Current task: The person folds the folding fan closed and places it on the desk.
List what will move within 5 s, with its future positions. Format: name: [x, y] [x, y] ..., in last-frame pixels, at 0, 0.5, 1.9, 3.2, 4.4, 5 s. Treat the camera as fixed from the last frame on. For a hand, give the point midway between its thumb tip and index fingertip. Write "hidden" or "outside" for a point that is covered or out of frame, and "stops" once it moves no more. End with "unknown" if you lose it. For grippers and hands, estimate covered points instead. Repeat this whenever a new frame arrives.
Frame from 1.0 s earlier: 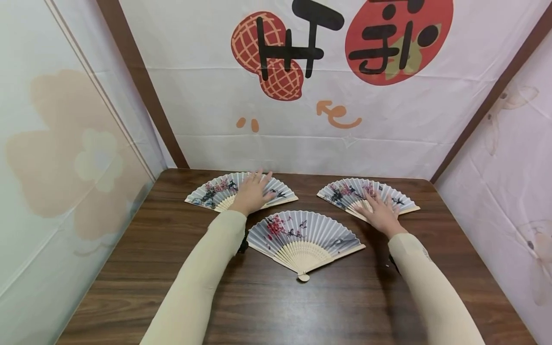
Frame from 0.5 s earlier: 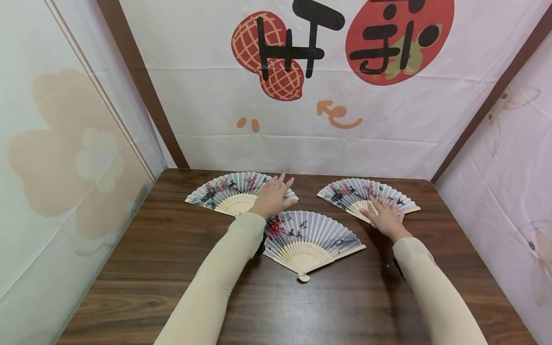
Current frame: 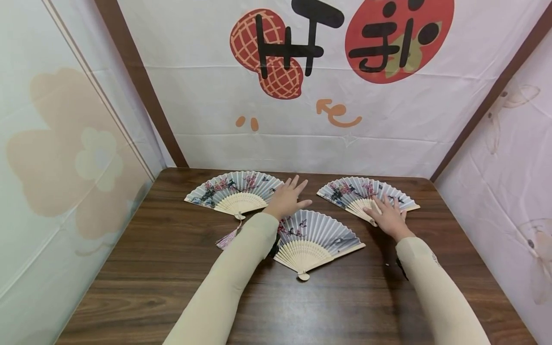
right hand: [358, 201] [362, 203] [387, 209] [392, 210] [381, 210] [382, 207]

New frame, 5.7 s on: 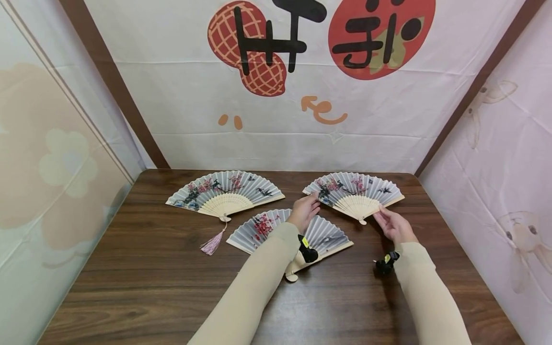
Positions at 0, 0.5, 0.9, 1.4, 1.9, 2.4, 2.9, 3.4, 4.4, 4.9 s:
grey floral folding fan with birds: [354, 193] [353, 192] [353, 192] [350, 189] [348, 184] [348, 182] [347, 183] [345, 184] [341, 187] [340, 188]
left hand: [306, 193] [305, 194] [304, 194] [301, 190] [299, 185] [300, 181] stops
right hand: [368, 206] [366, 205] [366, 204] [362, 202] [361, 197] [360, 196] [357, 196] [354, 196] [349, 198] [347, 197]

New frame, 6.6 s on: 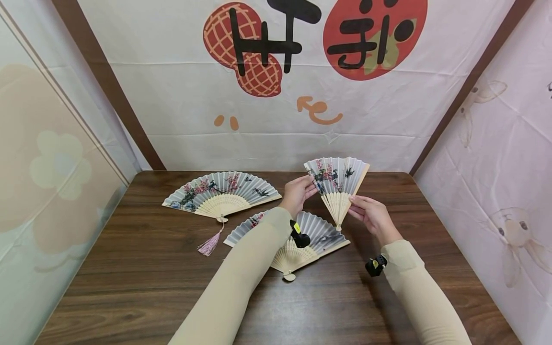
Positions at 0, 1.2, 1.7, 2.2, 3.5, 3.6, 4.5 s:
grey floral folding fan with birds: [336, 188] [334, 190] [334, 192] [334, 193] [330, 195] stops
right hand: [340, 197] [335, 198] [334, 199] [333, 200] [325, 203] [325, 203] [320, 204]

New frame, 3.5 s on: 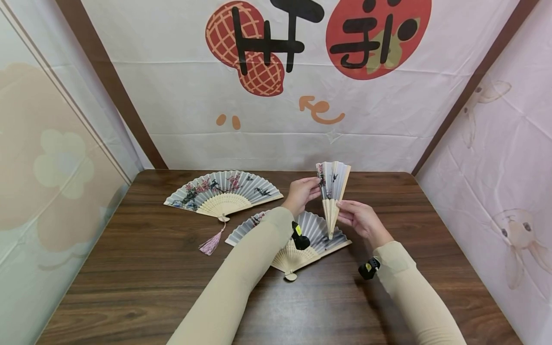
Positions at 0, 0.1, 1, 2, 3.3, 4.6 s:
grey floral folding fan with birds: [332, 195] [332, 195] [329, 196] [328, 198] [324, 196] [343, 189]
left hand: [309, 179] [309, 180] [312, 180] [315, 182] [311, 179] [326, 200]
right hand: [327, 202] [326, 203] [321, 204] [318, 205] [314, 203] [335, 195]

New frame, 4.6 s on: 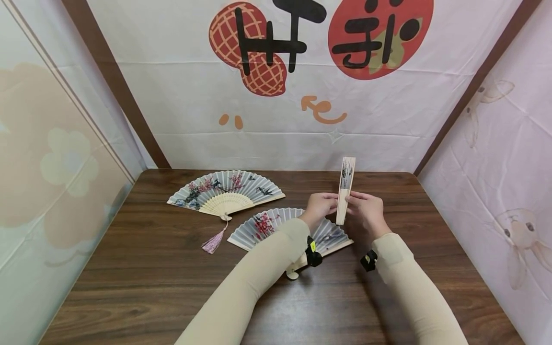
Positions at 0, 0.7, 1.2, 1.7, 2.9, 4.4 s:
grey floral folding fan with birds: [345, 189] [344, 197] [343, 200] stops
left hand: [328, 199] [328, 207] [328, 208] [328, 208] [328, 210] [262, 222]
right hand: [337, 195] [335, 200] [335, 204] [335, 204] [337, 207] [329, 229]

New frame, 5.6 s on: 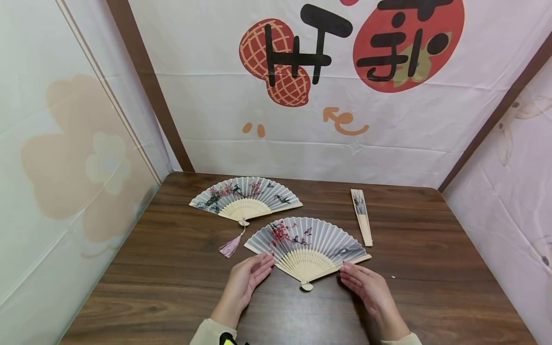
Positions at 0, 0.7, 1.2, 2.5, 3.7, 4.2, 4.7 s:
grey folding fan with red blossoms: [306, 248] [306, 248] [306, 248] [304, 248] [302, 243] [303, 231] [303, 220]
left hand: [253, 254] [250, 262] [251, 263] [251, 263] [251, 251] [252, 236] [251, 225]
right hand: [332, 265] [327, 273] [324, 272] [322, 269] [323, 268] [323, 257] [322, 246]

